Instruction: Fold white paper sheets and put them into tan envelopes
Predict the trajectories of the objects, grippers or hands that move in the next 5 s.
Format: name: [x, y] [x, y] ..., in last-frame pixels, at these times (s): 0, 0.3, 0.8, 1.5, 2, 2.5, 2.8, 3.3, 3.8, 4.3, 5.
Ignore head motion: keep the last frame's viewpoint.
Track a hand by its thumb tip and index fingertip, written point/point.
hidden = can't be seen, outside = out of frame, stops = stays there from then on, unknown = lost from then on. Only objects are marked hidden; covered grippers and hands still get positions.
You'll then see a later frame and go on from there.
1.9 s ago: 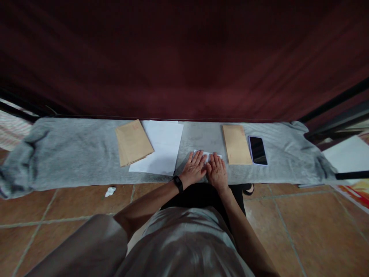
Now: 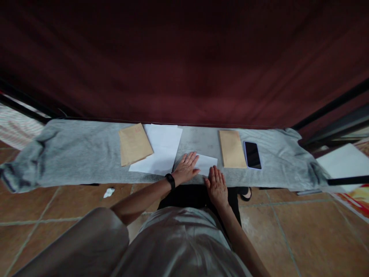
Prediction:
left hand: [199, 171]/[198, 157] [198, 169]/[198, 157] [205, 173]/[208, 163] [203, 173]/[206, 162] [202, 170]/[205, 160] [194, 166]/[194, 155] [195, 168]/[196, 157] [192, 172]/[193, 160] [197, 159]/[200, 153] [197, 157]/[198, 156] [184, 171]/[191, 172]
right hand: [206, 180]/[212, 168] [209, 181]/[214, 169] [209, 180]/[214, 169] [205, 176]/[209, 165] [206, 170]/[208, 161] [205, 168]/[209, 159] [205, 168]/[209, 159] [205, 168]/[210, 159] [206, 168]/[209, 159] [207, 168]/[211, 159] [211, 174]/[206, 165]

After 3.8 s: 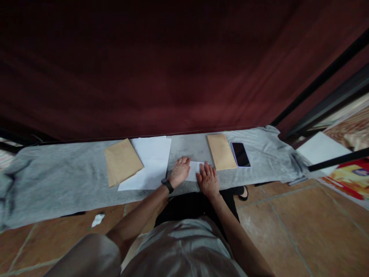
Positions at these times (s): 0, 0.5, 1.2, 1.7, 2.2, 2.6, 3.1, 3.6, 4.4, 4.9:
left hand: [189, 167]/[191, 161] [189, 165]/[189, 164] [177, 182]/[184, 182] [182, 177]/[190, 177] [178, 177]/[188, 174] [197, 180]/[196, 168] [194, 180]/[192, 168] [191, 182]/[186, 168] [193, 186]/[192, 173] unknown
right hand: [198, 175]/[201, 165] [199, 175]/[203, 164] [204, 179]/[198, 171] [205, 182]/[196, 172] [199, 185]/[193, 176] [199, 186]/[194, 177] [195, 176]/[197, 166] [196, 176]/[201, 165] stops

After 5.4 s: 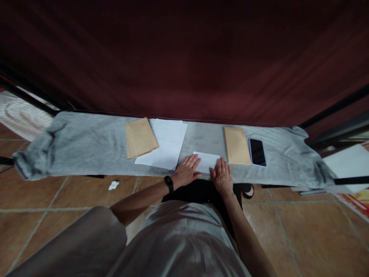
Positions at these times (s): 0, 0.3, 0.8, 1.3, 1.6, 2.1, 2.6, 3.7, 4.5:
left hand: [200, 175]/[200, 161] [200, 175]/[200, 161] [198, 173]/[200, 161] [192, 169]/[199, 162] [196, 165]/[199, 164] [197, 157]/[196, 159] [195, 153]/[195, 147] [202, 165]/[203, 154] [202, 167]/[202, 154]
right hand: [212, 170]/[219, 160] [215, 172]/[221, 162] [211, 175]/[213, 164] [213, 175]/[211, 166] [214, 173]/[212, 166] [223, 157]/[221, 160] [217, 157]/[220, 149] [205, 165]/[207, 155] [212, 171]/[218, 161]

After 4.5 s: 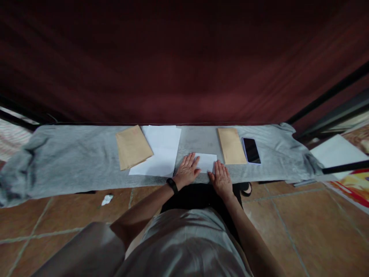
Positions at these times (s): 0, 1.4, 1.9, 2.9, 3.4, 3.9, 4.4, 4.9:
folded white paper: [204, 163] [207, 160] [205, 163] [202, 165] [210, 160] stops
tan envelope: [134, 147] [134, 147] [134, 147] [132, 145] [146, 142] [186, 152] [188, 155] [189, 159]
left hand: [200, 171]/[199, 158] [200, 170]/[199, 158] [196, 175]/[194, 162] [134, 156]/[117, 152] [150, 151]/[141, 155] [186, 165]/[179, 166] [192, 169]/[189, 169] [196, 178]/[203, 155]
right hand: [210, 174]/[216, 163] [214, 163]/[215, 162] [214, 163]/[214, 166] [214, 165]/[216, 163] [211, 164]/[215, 158] [196, 166]/[195, 165] [201, 165]/[200, 164] [206, 168]/[204, 165]

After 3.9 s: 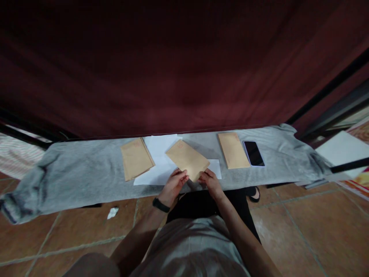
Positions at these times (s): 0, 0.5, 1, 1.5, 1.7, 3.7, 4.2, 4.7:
tan envelope: [187, 159] [190, 161] [191, 166] [192, 168] [192, 168] [203, 177] [204, 179] [197, 173]
left hand: [189, 172]/[182, 173] [195, 175]/[192, 176] [200, 185]/[205, 161] [199, 186]/[206, 160] [200, 185]/[206, 160] [198, 187]/[209, 173] [198, 188]/[213, 176] [197, 180]/[209, 169]
right hand: [199, 172]/[198, 171] [204, 171]/[203, 170] [209, 173]/[207, 171] [211, 172]/[211, 176] [211, 172]/[212, 176] unknown

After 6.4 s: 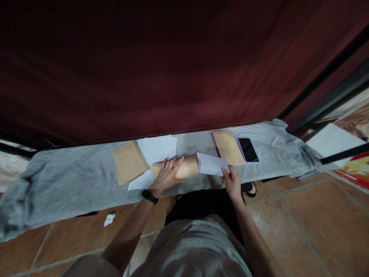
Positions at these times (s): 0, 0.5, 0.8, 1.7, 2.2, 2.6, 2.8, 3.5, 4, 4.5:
tan envelope: [176, 168] [176, 169] [178, 169] [187, 171] [188, 170] [189, 169] [190, 170] [196, 161] [196, 157] [196, 155]
left hand: [184, 180]/[183, 158] [184, 181]/[182, 158] [185, 181]/[185, 158] [194, 185]/[195, 160] [195, 184]/[196, 159] [196, 184]/[198, 159] [196, 184]/[198, 160] [190, 172]/[186, 168] [201, 170]/[198, 169] [190, 165]/[187, 155]
right hand: [224, 168]/[222, 168] [224, 169]/[221, 170] [222, 168]/[221, 170] [208, 172]/[207, 176] [209, 172]/[208, 174] [210, 172]/[211, 170] [210, 172]/[211, 174] [211, 170]/[211, 170] [208, 172]/[209, 171] [212, 172]/[213, 170]

